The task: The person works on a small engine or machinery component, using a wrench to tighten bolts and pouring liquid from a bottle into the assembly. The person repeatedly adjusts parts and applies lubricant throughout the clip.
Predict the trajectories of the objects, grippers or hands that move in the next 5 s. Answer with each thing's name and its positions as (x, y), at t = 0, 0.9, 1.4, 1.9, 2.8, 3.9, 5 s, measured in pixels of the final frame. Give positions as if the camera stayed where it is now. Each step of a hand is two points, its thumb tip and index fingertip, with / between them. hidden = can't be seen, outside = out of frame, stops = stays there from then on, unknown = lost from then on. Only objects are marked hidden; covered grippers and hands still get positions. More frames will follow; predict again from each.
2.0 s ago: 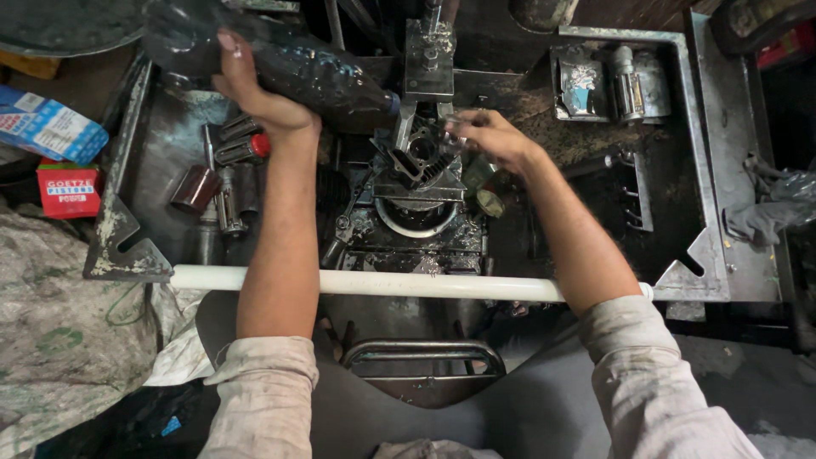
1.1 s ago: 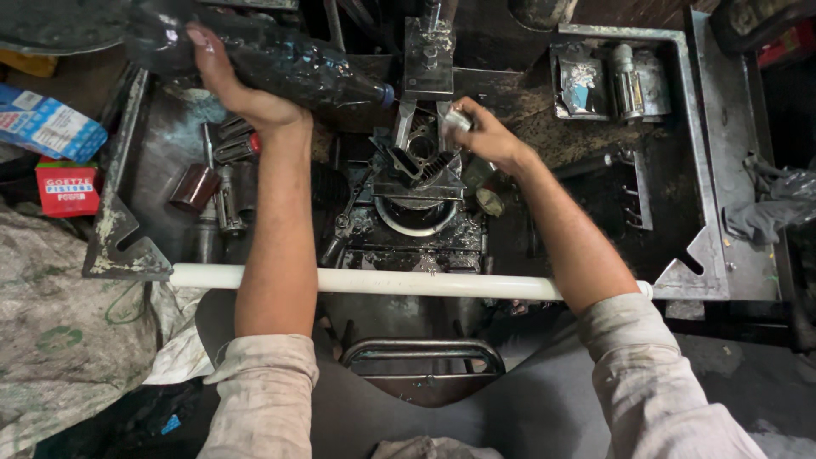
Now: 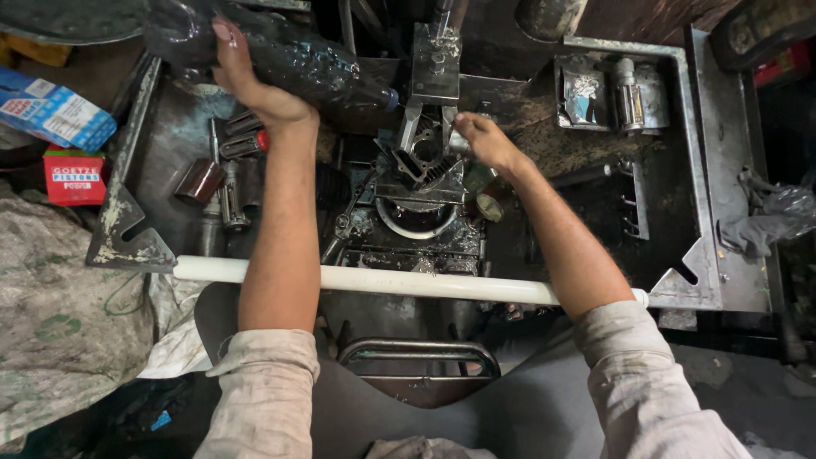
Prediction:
large dark plastic bottle with blue cap: (268, 57) (274, 64) (272, 64) (289, 67) (405, 50) (449, 162) hidden
small silver piston: (459, 135) (458, 133) (456, 129) (452, 130) (428, 145) hidden hidden
left hand: (210, 33)/outside (224, 39)/(255, 15) (221, 46)/(251, 18) (259, 43)/(264, 22) (424, 75)/(379, 32) (439, 197)/(439, 149) (382, 235)/(376, 218)
right hand: (458, 121)/(451, 123) (447, 145)/(448, 121) (457, 148)/(440, 117) (439, 137)/(458, 115) (418, 168)/(438, 169) (437, 166)/(436, 158) (474, 172)/(473, 167)

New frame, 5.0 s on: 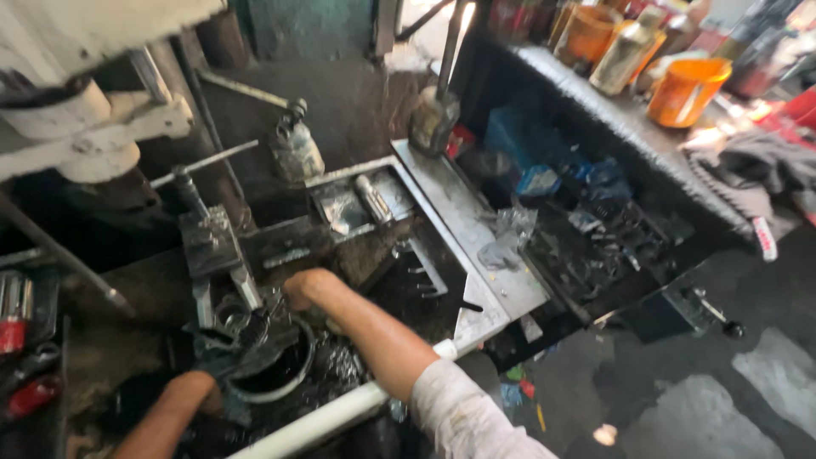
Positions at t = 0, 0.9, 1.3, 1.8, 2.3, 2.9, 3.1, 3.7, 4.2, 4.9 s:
left hand: (224, 420)/(216, 404) outside outside outside outside outside outside (191, 286)/(186, 275) (213, 300)/(208, 290) (205, 294)/(199, 288)
right hand: (294, 308)/(295, 301) (292, 315)/(295, 307) (295, 309)/(284, 309) (284, 318)/(276, 309) (300, 311)/(282, 306) (295, 314)/(284, 306) (298, 307)/(284, 303) (280, 296)/(276, 310) (257, 292)/(250, 315) (250, 302)/(257, 320)

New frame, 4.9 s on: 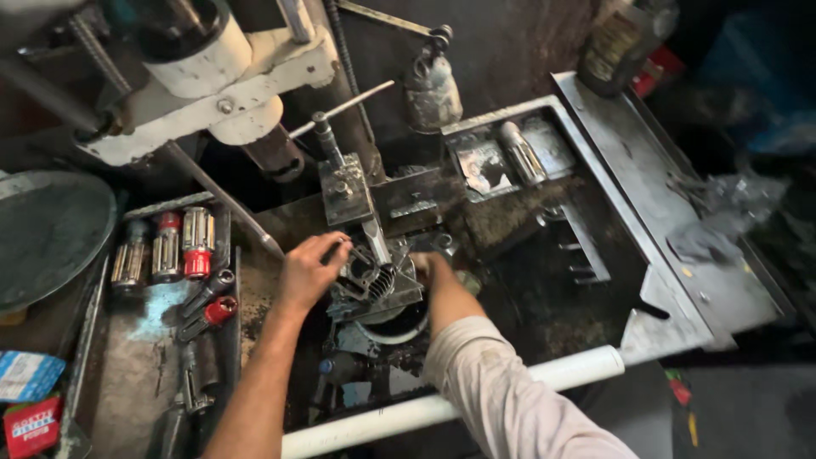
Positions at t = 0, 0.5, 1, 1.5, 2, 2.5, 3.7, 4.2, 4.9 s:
small silver piston: hidden (434, 237) (361, 256) (364, 257) hidden hidden hidden (450, 242) (483, 155)
left hand: (349, 247)/(343, 240) (307, 228)/(298, 223) (264, 219)/(256, 218) (267, 219)/(259, 219) (277, 225)/(269, 222) (339, 244)/(335, 233) (338, 256)/(335, 244) (312, 242)/(306, 233) (256, 219)/(247, 214)
right hand: (385, 252)/(389, 268) (419, 247)/(426, 232) (358, 271)/(363, 256) (354, 274)/(369, 260) (355, 249)/(371, 239) (395, 262)/(401, 273) (388, 272)/(391, 277) (437, 240)/(439, 229) (473, 159)/(484, 136)

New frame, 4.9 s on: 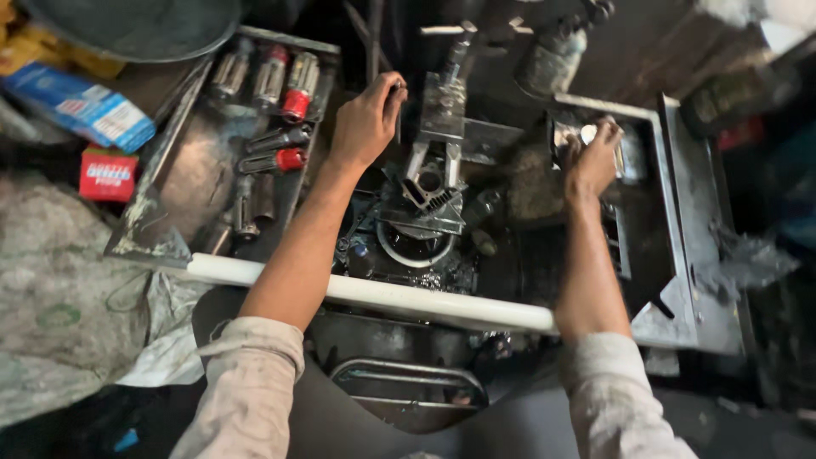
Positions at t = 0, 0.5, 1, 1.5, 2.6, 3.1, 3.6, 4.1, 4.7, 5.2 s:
straight steel rod: (398, 121) (346, 142) (311, 156) hidden hidden (381, 185) (355, 190) (387, 194) (384, 178) (391, 150)
thin T-handle socket wrench: hidden hidden hidden hidden (413, 137) (442, 133) (404, 144) (383, 142) (368, 137) (367, 118)
left hand: (402, 88)/(396, 80) (337, 68)/(331, 57) (400, 93)/(396, 60) (345, 70)/(340, 63) (346, 81)/(353, 108) (397, 97)/(382, 104) (392, 90)/(384, 93) (388, 111)/(379, 96) (375, 126)/(365, 97) (381, 128)/(374, 98)
right hand: (575, 135)/(598, 119) (362, 236)/(361, 234) (334, 242)/(329, 238) (356, 217)/(344, 206) (450, 132)/(443, 134) (486, 117)/(482, 124) (408, 169)/(416, 131) (379, 191)/(392, 152) (379, 212)/(390, 140) (400, 195)/(406, 141)

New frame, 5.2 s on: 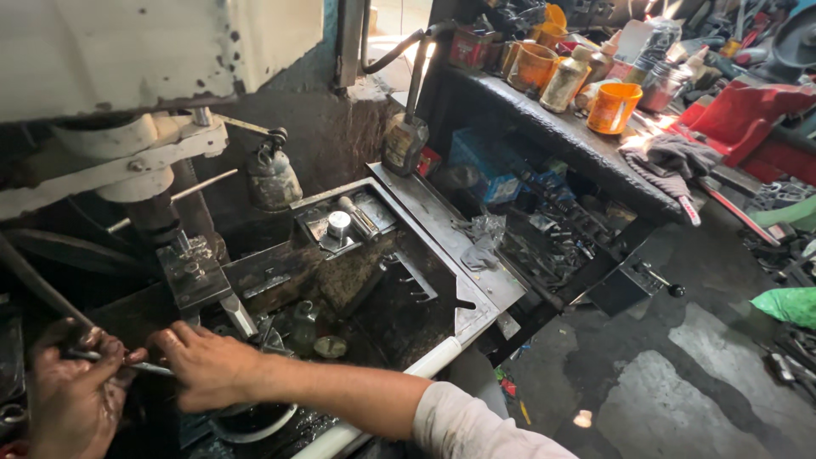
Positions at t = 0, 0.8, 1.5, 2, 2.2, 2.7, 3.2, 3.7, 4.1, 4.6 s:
dark metal cylinder sleeve: hidden hidden hidden hidden hidden hidden (143, 361) (219, 304) (214, 316) (187, 327)
straight steel rod: (134, 365) (118, 348) outside outside outside outside stops
thin T-handle socket wrench: (87, 347) hidden hidden outside outside outside stops
left hand: (113, 345)/(81, 322) (119, 338)/(130, 336) outside outside outside outside (164, 382)/(130, 331) (226, 322)/(203, 286) (223, 344)/(201, 318) (196, 349)/(196, 339)
right hand: (183, 396)/(154, 338) (153, 383)/(159, 346) (183, 362)/(141, 332) (177, 367)/(138, 357) (179, 372)/(143, 369) (175, 383)/(159, 387) (177, 301)/(179, 299) (216, 276)/(240, 278) (212, 287)/(226, 293) (205, 294)/(203, 289)

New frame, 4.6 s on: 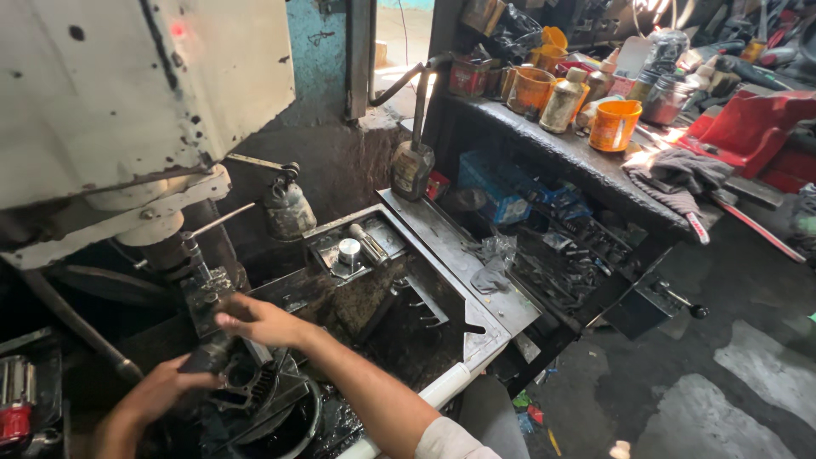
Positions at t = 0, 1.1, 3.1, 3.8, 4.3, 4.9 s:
dark metal cylinder sleeve: (207, 358) (209, 374) (186, 309) (200, 320) (202, 321) (202, 326)
left hand: (215, 380)/(217, 369) (216, 402)/(212, 371) (209, 319)/(150, 301) (222, 336)/(168, 304) (224, 339)/(170, 306) (226, 344)/(178, 312)
right hand: (222, 326)/(222, 321) (221, 367)/(214, 353) (298, 404)/(298, 402) (319, 344)/(321, 337) (331, 315)/(318, 302) (302, 350)/(316, 302)

